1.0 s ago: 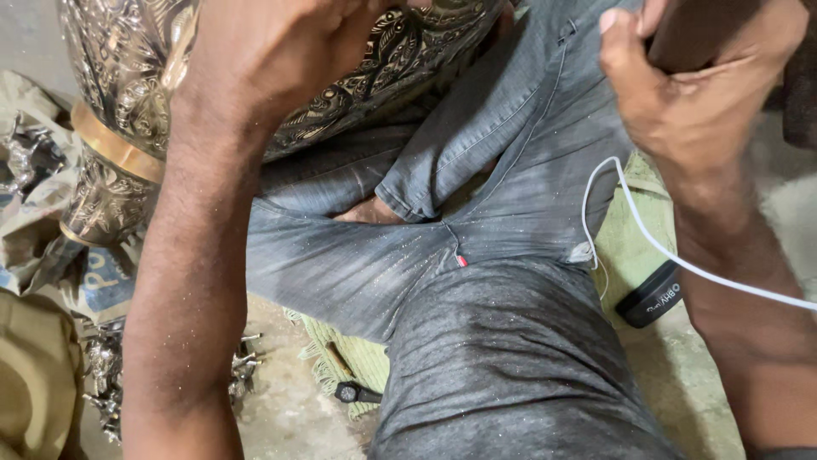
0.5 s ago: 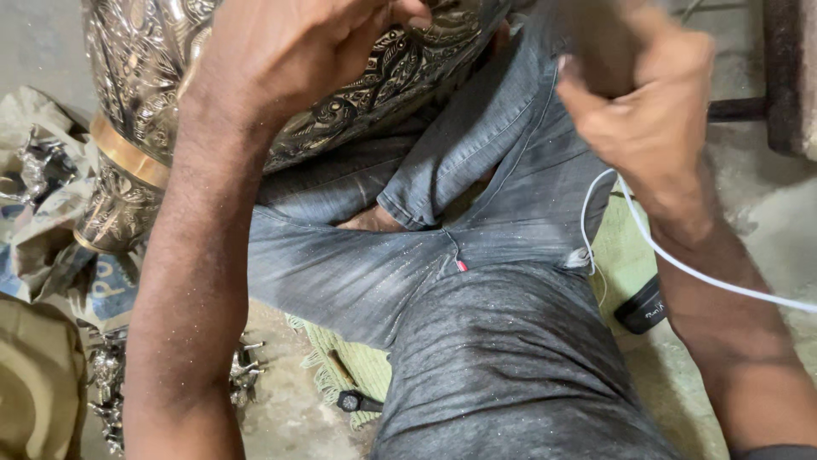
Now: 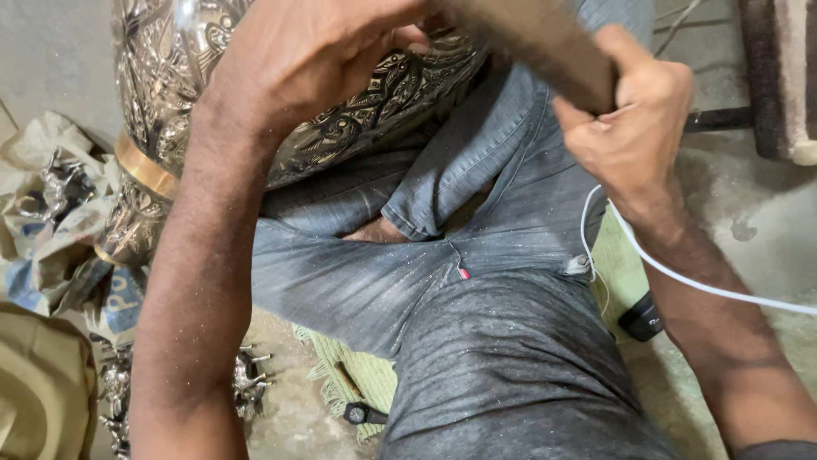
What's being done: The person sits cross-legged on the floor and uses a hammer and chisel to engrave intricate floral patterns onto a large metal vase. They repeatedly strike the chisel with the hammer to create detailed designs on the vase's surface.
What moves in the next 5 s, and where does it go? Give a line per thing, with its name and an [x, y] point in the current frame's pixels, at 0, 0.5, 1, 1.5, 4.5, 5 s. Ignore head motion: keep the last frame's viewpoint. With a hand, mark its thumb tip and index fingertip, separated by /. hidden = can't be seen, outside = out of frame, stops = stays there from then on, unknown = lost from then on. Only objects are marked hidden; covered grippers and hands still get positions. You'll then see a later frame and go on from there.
wooden mallet stick: [536, 41] [704, 46] [601, 46] [555, 42] hidden hidden
metal chisel: hidden [458, 19] [464, 20] hidden outside outside
large engraved metal vase: [325, 109] [325, 109] [325, 109] [316, 81] [232, 89] [232, 89]
left hand: [413, 42]/outside [417, 44]/[413, 18] [409, 37]/outside outside [338, 7]/outside [341, 3]/outside
right hand: [570, 76]/[591, 82] [580, 84]/[609, 77] [653, 83]/[662, 73] [612, 103]/[620, 81] unknown

